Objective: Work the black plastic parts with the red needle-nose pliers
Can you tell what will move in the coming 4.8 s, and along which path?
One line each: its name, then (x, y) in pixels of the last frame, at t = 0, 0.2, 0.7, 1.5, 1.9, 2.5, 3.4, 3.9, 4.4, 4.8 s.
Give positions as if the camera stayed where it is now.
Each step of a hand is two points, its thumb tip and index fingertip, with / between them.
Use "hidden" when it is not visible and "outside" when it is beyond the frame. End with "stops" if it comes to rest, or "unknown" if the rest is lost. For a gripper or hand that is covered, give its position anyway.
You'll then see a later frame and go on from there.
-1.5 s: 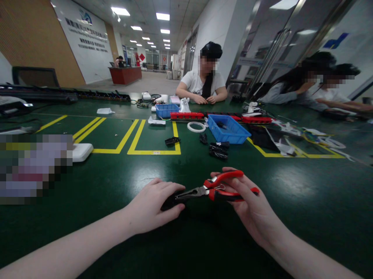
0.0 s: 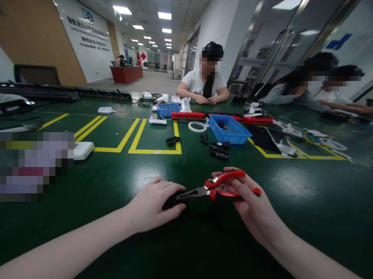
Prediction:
black plastic part: (171, 201) (172, 201) (171, 198) (173, 200) (170, 198) (171, 206) (169, 206) stops
left hand: (184, 205)/(189, 193) (184, 205)/(189, 194) (183, 202)/(186, 190) (184, 209)/(185, 181) (181, 210)/(184, 174) (182, 216)/(193, 184) (182, 221)/(184, 187) (182, 222)/(186, 189) (182, 223)/(186, 193) (182, 222)/(186, 193)
right hand: (230, 175)/(225, 168) (230, 176)/(224, 169) (231, 177)/(227, 168) (221, 186)/(222, 173) (223, 184)/(224, 171) (226, 183)/(226, 169) (229, 185)/(227, 171) (231, 184)/(227, 169) (227, 190)/(225, 172) (227, 193)/(226, 173)

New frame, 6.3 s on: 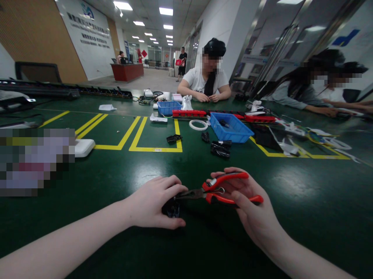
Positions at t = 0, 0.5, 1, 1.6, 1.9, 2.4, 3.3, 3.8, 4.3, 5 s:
left hand: (184, 223)/(188, 192) (183, 224)/(189, 192) (183, 221)/(188, 192) (182, 217)/(188, 192) (182, 217)/(188, 192) (183, 217)/(192, 184) (185, 219)/(191, 189) stops
right hand: (228, 186)/(226, 171) (227, 180)/(224, 170) (227, 194)/(228, 172) (229, 178)/(225, 168) (231, 182)/(227, 168) (231, 173)/(226, 167) (229, 182)/(228, 169) (227, 183)/(225, 171) (226, 188)/(227, 172) (233, 174)/(229, 166)

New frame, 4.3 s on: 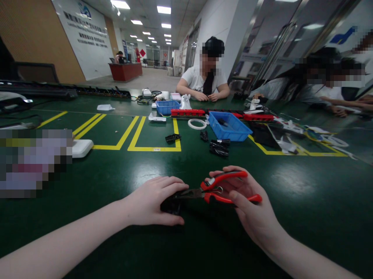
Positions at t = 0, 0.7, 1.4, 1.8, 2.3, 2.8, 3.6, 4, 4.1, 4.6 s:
red needle-nose pliers: (214, 191) (216, 186) (219, 184) (225, 181) (216, 178) (208, 176) (202, 171) stops
black plastic part: (170, 205) (170, 203) (169, 199) (169, 196) (170, 195) (169, 193) (169, 189) (172, 188) (172, 187) (170, 184)
left hand: (183, 222)/(191, 188) (181, 217)/(189, 190) (180, 216)/(181, 190) (179, 212)/(181, 185) (181, 211)/(182, 185) (182, 208)/(179, 186) (176, 198)/(180, 185) (174, 191)/(176, 188) (174, 192)/(176, 190) (173, 185)/(172, 187)
right hand: (224, 187)/(225, 170) (231, 172)/(227, 165) (230, 172)/(229, 165) (235, 170)/(234, 162) (220, 170)/(225, 155) (213, 197)/(223, 151) (209, 185)/(207, 160) (203, 188)/(208, 150) (204, 187)/(209, 149) (206, 179)/(205, 157)

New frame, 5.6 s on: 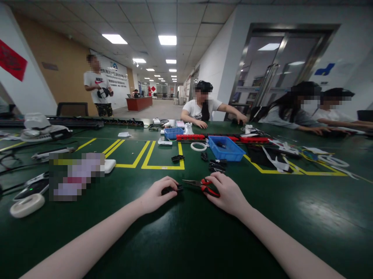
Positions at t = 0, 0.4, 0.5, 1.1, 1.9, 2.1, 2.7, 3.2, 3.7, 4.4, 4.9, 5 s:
red needle-nose pliers: (205, 186) (206, 185) (205, 187) (203, 195) (205, 196) stops
black plastic part: (172, 189) (172, 191) (172, 190) (172, 196) (175, 200) (174, 200) stops
left hand: (176, 193)/(177, 193) (176, 194)/(177, 193) (176, 193)/(178, 192) (177, 199)/(177, 199) (178, 205)/(176, 204) (179, 205)/(178, 203) (178, 205)/(177, 204) (178, 205)/(177, 203) stops
right hand: (207, 192)/(205, 180) (205, 191)/(203, 177) (203, 194)/(202, 180) (200, 201)/(200, 188) (201, 203)/(200, 189) (201, 206)/(199, 191) (201, 208)/(201, 194) (203, 208)/(202, 195) (202, 208)/(203, 194) (202, 206)/(200, 190) stops

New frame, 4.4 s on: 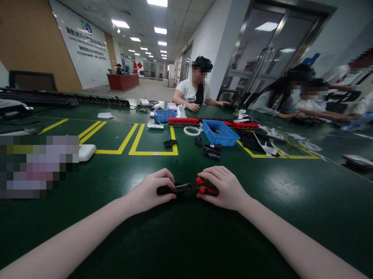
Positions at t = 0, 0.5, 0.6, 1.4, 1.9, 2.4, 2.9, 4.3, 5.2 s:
red needle-nose pliers: (203, 186) (203, 186) (203, 186) (203, 186) (202, 187) (202, 187) (203, 187) (205, 193) (205, 194)
left hand: (174, 195)/(174, 193) (174, 194)/(174, 192) (174, 194)/(175, 191) (176, 193)/(178, 188) (176, 194)/(179, 178) (177, 196)/(179, 186) (177, 193)/(178, 188) stops
right hand: (199, 194)/(198, 177) (199, 193)/(197, 175) (199, 193)/(197, 175) (200, 191)/(197, 174) (199, 193)/(197, 176) (199, 194)/(197, 176) (200, 195)/(198, 178) (205, 196)/(202, 188) (205, 197)/(203, 191)

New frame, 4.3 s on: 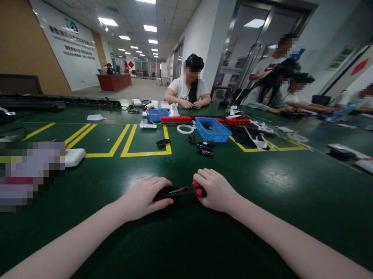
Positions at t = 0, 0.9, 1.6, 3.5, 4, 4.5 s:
red needle-nose pliers: (199, 190) (199, 190) (201, 179) (200, 181) (198, 177) (192, 172)
right hand: (199, 193)/(196, 185) (199, 193)/(196, 187) (193, 187)/(194, 176) unknown

